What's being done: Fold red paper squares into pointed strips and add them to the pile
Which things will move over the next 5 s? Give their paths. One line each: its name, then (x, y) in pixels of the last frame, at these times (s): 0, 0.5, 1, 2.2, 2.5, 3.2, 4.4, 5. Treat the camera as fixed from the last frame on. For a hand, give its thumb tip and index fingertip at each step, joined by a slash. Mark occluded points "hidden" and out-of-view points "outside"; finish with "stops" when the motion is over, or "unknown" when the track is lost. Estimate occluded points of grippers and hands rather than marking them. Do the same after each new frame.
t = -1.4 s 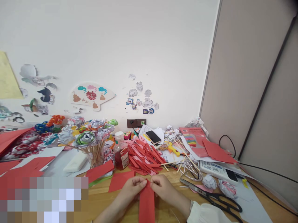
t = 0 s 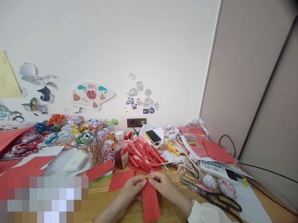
folded red paper: (150, 200) (152, 200) (150, 203) stops
left hand: (148, 179)/(149, 184) (148, 178)/(150, 188) (150, 184)/(146, 189) (149, 182)/(146, 190) (149, 184)/(145, 191) (151, 184)/(146, 192) (151, 183)/(144, 193) (150, 183)/(144, 189)
right hand: (148, 181)/(152, 185) (149, 182)/(152, 186) (147, 183)/(151, 188) (148, 184)/(152, 187) (147, 183)/(152, 188) (150, 186)/(152, 189) (148, 191)/(151, 192) (147, 188)/(153, 188)

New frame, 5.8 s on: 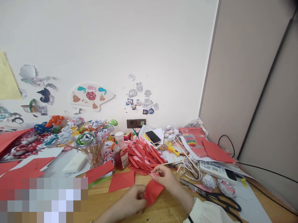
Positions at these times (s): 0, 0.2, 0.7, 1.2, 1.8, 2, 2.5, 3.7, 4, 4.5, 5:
folded red paper: (153, 191) (155, 193) (145, 184) (149, 190) (151, 193) (151, 193) (152, 194) (153, 196) (153, 198) (152, 196) (152, 196)
left hand: (150, 199)/(145, 201) (151, 191)/(146, 196) (146, 177)/(140, 186) (147, 177)/(146, 182) (149, 180)/(145, 184) (149, 180)/(145, 185) (147, 178)/(145, 185) (147, 182)/(144, 190) (147, 183)/(145, 192) (146, 176)/(145, 183) (147, 178)/(148, 183)
right hand: (152, 177)/(153, 174) (150, 184)/(150, 179) (153, 171)/(152, 178) (151, 181)/(145, 176) (148, 181)/(143, 182) (149, 182)/(146, 185) (148, 182)/(147, 185) (147, 182)/(147, 187) (148, 184)/(147, 188) (149, 182)/(150, 186) (149, 181)/(150, 184)

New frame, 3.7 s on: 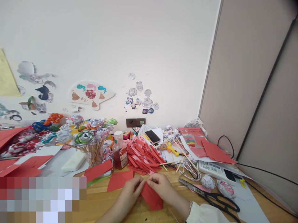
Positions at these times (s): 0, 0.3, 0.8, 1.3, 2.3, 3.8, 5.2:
left hand: (145, 181)/(142, 189) (146, 183)/(143, 192) (144, 176)/(144, 183) (146, 177)/(146, 183) (147, 182)/(146, 186) (148, 184)/(145, 183) (147, 182)/(144, 184)
right hand: (146, 181)/(145, 186) (147, 184)/(146, 187) (148, 182)/(149, 185) (148, 181)/(148, 184) (146, 179)/(149, 182) (145, 181)/(148, 183) (146, 180)/(148, 184)

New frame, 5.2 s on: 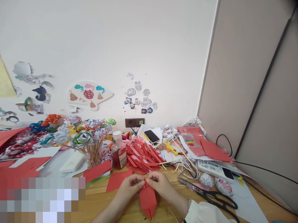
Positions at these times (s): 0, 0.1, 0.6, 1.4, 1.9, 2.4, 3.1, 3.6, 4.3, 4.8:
folded red paper: (148, 199) (148, 199) (146, 201) (146, 201) (147, 201) (148, 202) (150, 195) (144, 180) (145, 177) (145, 181)
left hand: (147, 182)/(144, 184) (147, 183)/(144, 185) (146, 181)/(143, 185) (147, 180)/(141, 186) (148, 180)/(143, 186) (148, 181)/(143, 187) (147, 180)/(141, 186) (141, 173)/(139, 177) (139, 173)/(140, 171) (140, 172)/(140, 177)
right hand: (145, 180)/(147, 184) (145, 181)/(147, 184) (144, 183)/(147, 186) (144, 191)/(147, 191) (144, 190)/(147, 191) (143, 188)/(149, 190) (145, 182)/(146, 187) (149, 175)/(148, 174) (151, 173)/(148, 170) (152, 175)/(146, 176)

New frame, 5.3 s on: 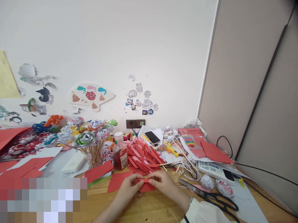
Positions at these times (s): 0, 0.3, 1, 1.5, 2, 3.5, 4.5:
folded red paper: (146, 184) (147, 185) (147, 189) (148, 187) (150, 186) (145, 178) (146, 180)
left hand: (147, 180)/(144, 180) (147, 181)/(145, 182) (148, 182)/(143, 189) (148, 181)/(142, 188) (147, 182)/(141, 190) (142, 174)/(143, 174) (144, 177)/(143, 178)
right hand: (149, 181)/(146, 179) (149, 181)/(148, 182) (148, 184)/(149, 188) (152, 181)/(154, 185) (155, 179)/(156, 184) (149, 176)/(149, 177) (150, 178)/(146, 176)

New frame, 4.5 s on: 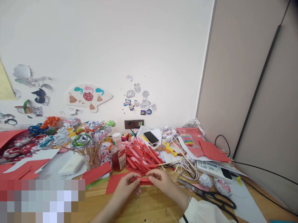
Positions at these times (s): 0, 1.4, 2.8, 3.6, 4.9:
folded red paper: (145, 181) (146, 186) (144, 180) (146, 188) (144, 182)
left hand: (143, 178)/(141, 179) (148, 186)/(144, 186) (141, 176)/(142, 176) (147, 182)/(144, 186) (146, 182)/(142, 181)
right hand: (149, 179)/(145, 177) (149, 182)/(148, 185) (149, 179)/(143, 181) (144, 186)/(146, 190) (145, 184)/(143, 183)

